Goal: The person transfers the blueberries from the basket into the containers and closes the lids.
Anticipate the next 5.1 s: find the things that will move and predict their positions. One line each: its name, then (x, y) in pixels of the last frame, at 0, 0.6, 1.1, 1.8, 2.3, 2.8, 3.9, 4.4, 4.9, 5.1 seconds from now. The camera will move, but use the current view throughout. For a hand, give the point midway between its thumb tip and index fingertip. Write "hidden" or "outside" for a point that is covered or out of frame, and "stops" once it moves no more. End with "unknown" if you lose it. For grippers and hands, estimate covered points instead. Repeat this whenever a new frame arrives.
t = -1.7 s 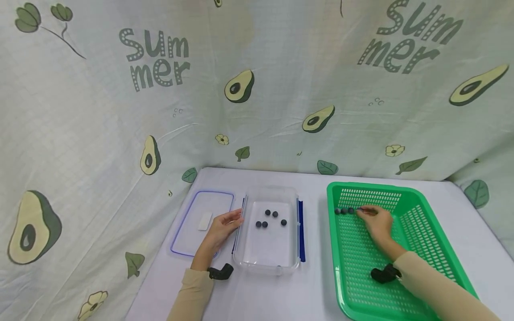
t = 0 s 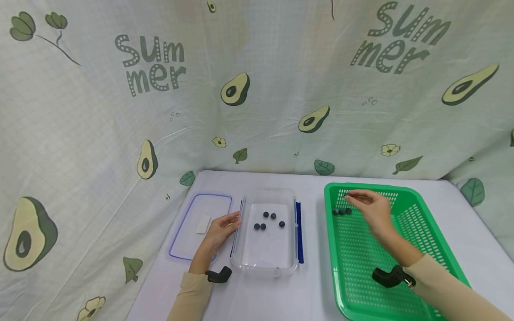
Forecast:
dark blueberry: (347, 195) (329, 194) (307, 194) (289, 204) (283, 210) (245, 248) stops
right hand: (351, 196) (333, 195) (312, 196) (293, 206) (286, 212) (286, 211) (307, 197) (329, 195) (348, 197) (354, 199)

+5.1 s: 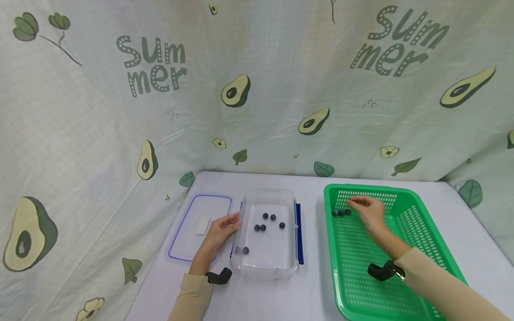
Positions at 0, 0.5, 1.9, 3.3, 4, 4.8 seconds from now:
dark blueberry: (348, 212) (348, 212) (348, 212) (340, 201) (316, 197) (285, 202)
right hand: (354, 201) (355, 207) (354, 212) (345, 202) (320, 199) (286, 203)

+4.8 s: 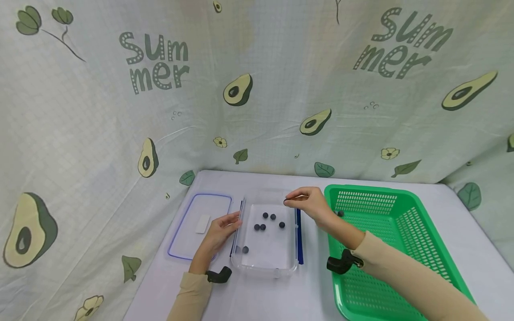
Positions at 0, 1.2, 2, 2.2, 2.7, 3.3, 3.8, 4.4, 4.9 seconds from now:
dark blueberry: (286, 202) (271, 221) stops
right hand: (287, 203) (288, 205) (317, 195) (327, 197) (348, 206) (349, 213) (347, 214) (346, 215) (350, 213)

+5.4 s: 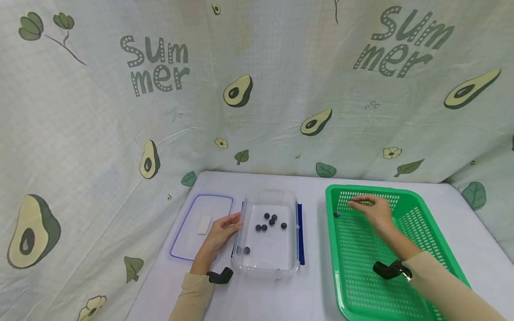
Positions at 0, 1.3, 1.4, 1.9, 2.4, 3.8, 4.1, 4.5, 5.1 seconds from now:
dark blueberry: (349, 203) (309, 190) (305, 190) (287, 197) (280, 206) (287, 262) stops
right hand: (355, 203) (313, 192) (308, 191) (290, 199) (282, 208) (287, 209) (296, 203) (314, 197) (337, 197)

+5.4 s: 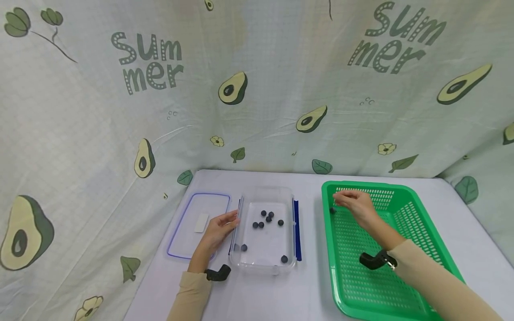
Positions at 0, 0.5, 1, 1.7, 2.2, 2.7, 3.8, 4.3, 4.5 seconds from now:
dark blueberry: (333, 210) (333, 210) (332, 210) (332, 211) (332, 211) (333, 209) (338, 197) (332, 195) (326, 194)
right hand: (338, 197) (340, 204) (338, 207) (336, 210) (336, 211) (338, 208) (342, 197) (336, 196) (329, 195)

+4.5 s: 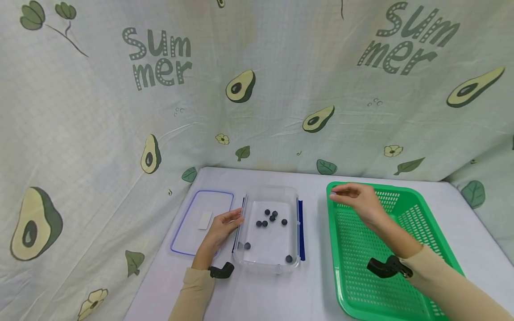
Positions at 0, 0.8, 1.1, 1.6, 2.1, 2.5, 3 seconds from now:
dark blueberry: (333, 194) (300, 198) (289, 203) (282, 217) (279, 223) (278, 224) (262, 243)
right hand: (335, 195) (302, 200) (290, 207) (284, 220) (281, 227) stops

